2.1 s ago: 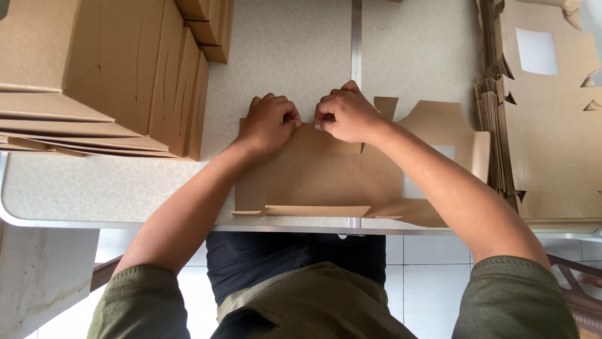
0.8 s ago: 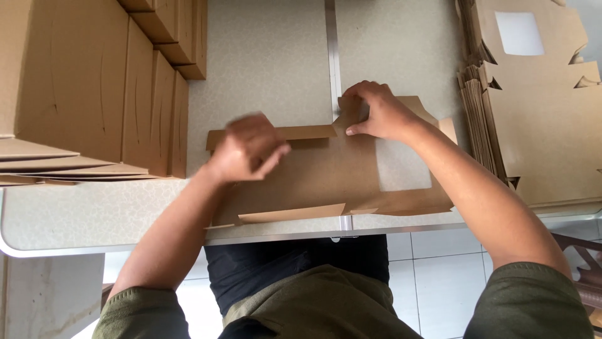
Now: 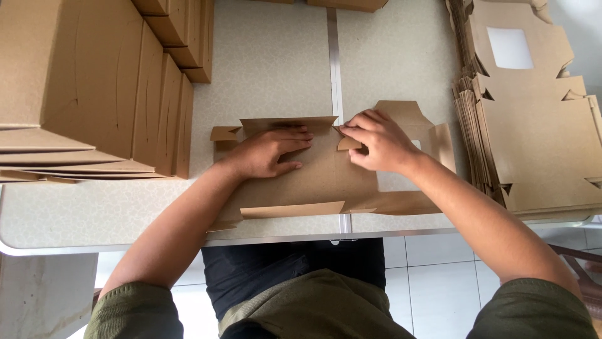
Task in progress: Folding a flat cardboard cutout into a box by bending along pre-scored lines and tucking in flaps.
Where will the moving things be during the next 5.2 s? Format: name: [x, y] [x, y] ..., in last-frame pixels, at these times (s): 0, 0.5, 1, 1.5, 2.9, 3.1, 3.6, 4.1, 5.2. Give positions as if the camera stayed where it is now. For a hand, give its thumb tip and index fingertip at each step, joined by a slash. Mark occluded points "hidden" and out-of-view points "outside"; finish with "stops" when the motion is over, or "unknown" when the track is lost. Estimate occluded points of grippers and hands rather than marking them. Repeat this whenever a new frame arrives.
left hand: [299, 163]/[311, 144] [298, 165]/[311, 144] [298, 164]/[312, 144] [291, 160]/[306, 142] stops
right hand: [350, 148]/[344, 134] [355, 159]/[347, 131] [358, 158]/[347, 130] [371, 150]/[368, 98] [383, 147]/[381, 121] [392, 152]/[400, 122] [375, 158]/[371, 122] [364, 157]/[357, 122] [357, 160]/[365, 125]

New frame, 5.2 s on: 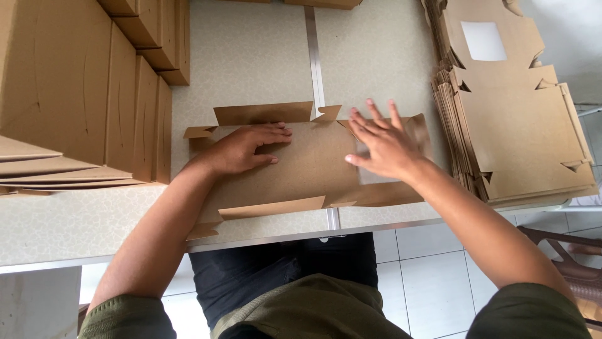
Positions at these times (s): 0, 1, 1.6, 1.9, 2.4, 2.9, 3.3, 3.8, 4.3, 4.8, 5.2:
brown cardboard box cutout with window: [312, 162] [307, 151] [302, 143] [310, 118] [330, 120] [357, 117] [360, 114] [355, 112] [358, 114] [360, 114] [362, 111]
left hand: [274, 158]/[291, 138] [275, 156]/[283, 137] [233, 119]/[231, 125] [241, 129]/[240, 132] [267, 148]/[272, 125] [296, 192]/[306, 143] [296, 175]/[310, 136] [363, 181]/[368, 180] [369, 187]/[378, 172] stops
right hand: [344, 157]/[350, 121] [397, 127]/[410, 98] [343, 165]/[331, 150] [354, 155]/[339, 139] [352, 239]/[369, 235] [370, 221]/[372, 213] [365, 206]/[372, 213] [363, 207]/[372, 216] [371, 197]/[376, 207] [370, 190]/[378, 204] [371, 187]/[382, 191]

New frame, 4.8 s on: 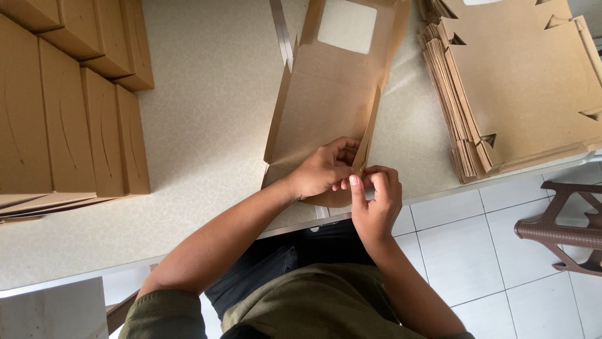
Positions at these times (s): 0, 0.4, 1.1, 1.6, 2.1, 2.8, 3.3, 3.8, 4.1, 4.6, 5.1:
brown cardboard box cutout with window: [332, 92] [333, 89] [318, 96] [257, 96] [252, 98] [257, 96] [259, 96] [257, 96] [255, 97] [254, 96] [262, 96]
left hand: [353, 171]/[364, 149] [348, 169]/[361, 152] [264, 153]/[268, 116] [217, 165]/[204, 114] [317, 162]/[305, 136] [315, 158]/[314, 132] [320, 162]/[322, 143] [230, 200]/[196, 172] [229, 196]/[218, 171] [219, 175]/[222, 170] [251, 172]/[252, 165]
right hand: [352, 175]/[363, 188] [352, 171]/[366, 174] [356, 183]/[361, 155] [322, 171]/[325, 150] [319, 176]/[321, 170] [320, 164]/[329, 160] [324, 162]/[331, 158] [323, 163]/[328, 147] [321, 162]/[319, 138] [315, 165]/[321, 147] [326, 162]/[329, 146]

